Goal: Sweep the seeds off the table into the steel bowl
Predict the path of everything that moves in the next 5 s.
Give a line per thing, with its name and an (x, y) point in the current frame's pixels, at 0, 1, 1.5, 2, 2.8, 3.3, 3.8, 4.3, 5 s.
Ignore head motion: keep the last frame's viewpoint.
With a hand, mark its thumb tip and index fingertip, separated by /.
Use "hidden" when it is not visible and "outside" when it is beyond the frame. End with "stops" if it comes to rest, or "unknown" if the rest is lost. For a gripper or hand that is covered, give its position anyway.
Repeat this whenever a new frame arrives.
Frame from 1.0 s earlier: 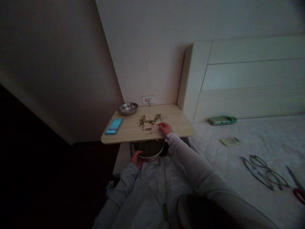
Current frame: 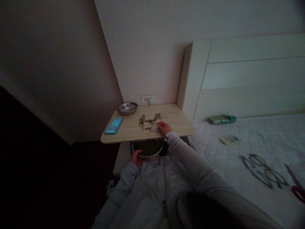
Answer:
clear plastic scraper: (154, 128) (149, 126) (150, 127) (154, 131) (171, 123) (156, 128) (154, 131) (155, 129) (151, 134)
right hand: (159, 127)/(157, 125) (154, 126)/(151, 124) (155, 126)/(153, 123) (158, 131)/(158, 128) (174, 120)/(173, 118) (160, 128)/(158, 125) (158, 130)/(156, 128) (158, 129)/(156, 126) (157, 132)/(154, 130)

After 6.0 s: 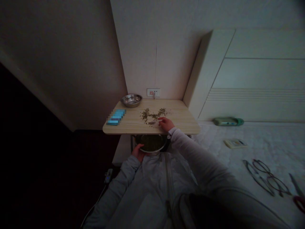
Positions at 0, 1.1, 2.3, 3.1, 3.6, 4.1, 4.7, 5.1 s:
clear plastic scraper: (155, 123) (150, 124) (159, 121) (154, 121) (153, 124) (148, 124) (150, 124) (156, 123)
right hand: (160, 123)/(158, 120) (154, 123)/(151, 121) (163, 121)/(161, 117) (160, 125)/(158, 121) (160, 127)/(157, 124) (155, 127)/(152, 124) (157, 128)/(153, 125) (163, 126)/(160, 123)

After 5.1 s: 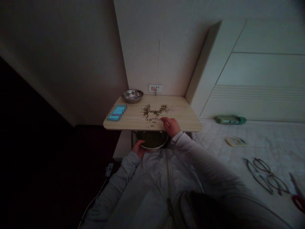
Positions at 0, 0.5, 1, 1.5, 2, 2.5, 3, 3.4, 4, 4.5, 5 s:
clear plastic scraper: (157, 120) (161, 123) (156, 124) (152, 126) (148, 128) (148, 127) (147, 129) (154, 124) (154, 125) (152, 127) (150, 129)
right hand: (164, 123)/(161, 120) (167, 126)/(164, 122) (164, 128)/(161, 123) (159, 130)/(156, 125) (155, 131)/(151, 126) (157, 131)/(152, 127) (156, 132)/(151, 127) (162, 128)/(158, 123) (161, 129)/(157, 124) (160, 130)/(156, 125) (158, 133)/(154, 128)

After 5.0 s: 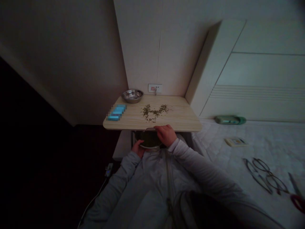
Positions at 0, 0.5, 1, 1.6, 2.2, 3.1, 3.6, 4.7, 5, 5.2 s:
steel bowl holding green seeds: (151, 139) (151, 139) (151, 139) (150, 139) (152, 140) (151, 139) (152, 139) (177, 144) stops
clear plastic scraper: (150, 129) (148, 129) (152, 126) (148, 125) (164, 123) (194, 118) (192, 115) (185, 119) (184, 122) (183, 125)
left hand: (144, 141)/(147, 138) (144, 142)/(147, 138) (145, 142)/(147, 138) (144, 141)/(147, 138) (144, 142)/(147, 138) (144, 142)/(147, 138) (145, 142)/(148, 138) (166, 143)/(171, 141) stops
right hand: (158, 133)/(154, 128) (156, 133)/(152, 128) (159, 129)/(155, 125) (154, 127)/(150, 123) (169, 124)/(167, 121) (200, 114)/(202, 111) (197, 113)/(196, 111) (192, 119)/(189, 116) (191, 123)/(188, 120) (190, 125)/(186, 122)

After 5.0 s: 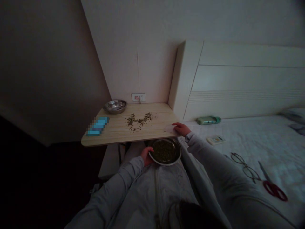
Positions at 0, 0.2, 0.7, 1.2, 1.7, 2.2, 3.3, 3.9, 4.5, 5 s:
steel bowl holding green seeds: (165, 151) (165, 151) (162, 152) (141, 150) stops
clear plastic scraper: (169, 128) (168, 132) (164, 127) (149, 120) (149, 122) (145, 124) (146, 127) (142, 133) (144, 131) (152, 125)
left hand: (154, 152)/(159, 149) (154, 151)/(158, 149) (151, 151)/(156, 149) (133, 154)/(136, 148) stops
right hand: (175, 128)/(172, 126) (174, 131)/(171, 128) (169, 127)/(167, 125) (153, 120)/(154, 118) (153, 122)/(153, 118) (151, 125)/(149, 122) (151, 127)/(150, 125) (148, 131)/(146, 129) (150, 128)/(148, 128) (158, 123)/(156, 122)

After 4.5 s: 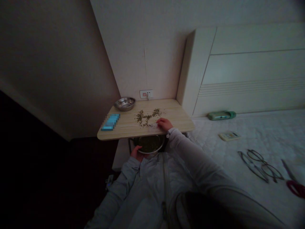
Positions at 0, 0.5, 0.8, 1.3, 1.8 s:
clear plastic scraper: (152, 127) (160, 121) stops
right hand: (159, 123)/(157, 123) (166, 118)/(164, 118) stops

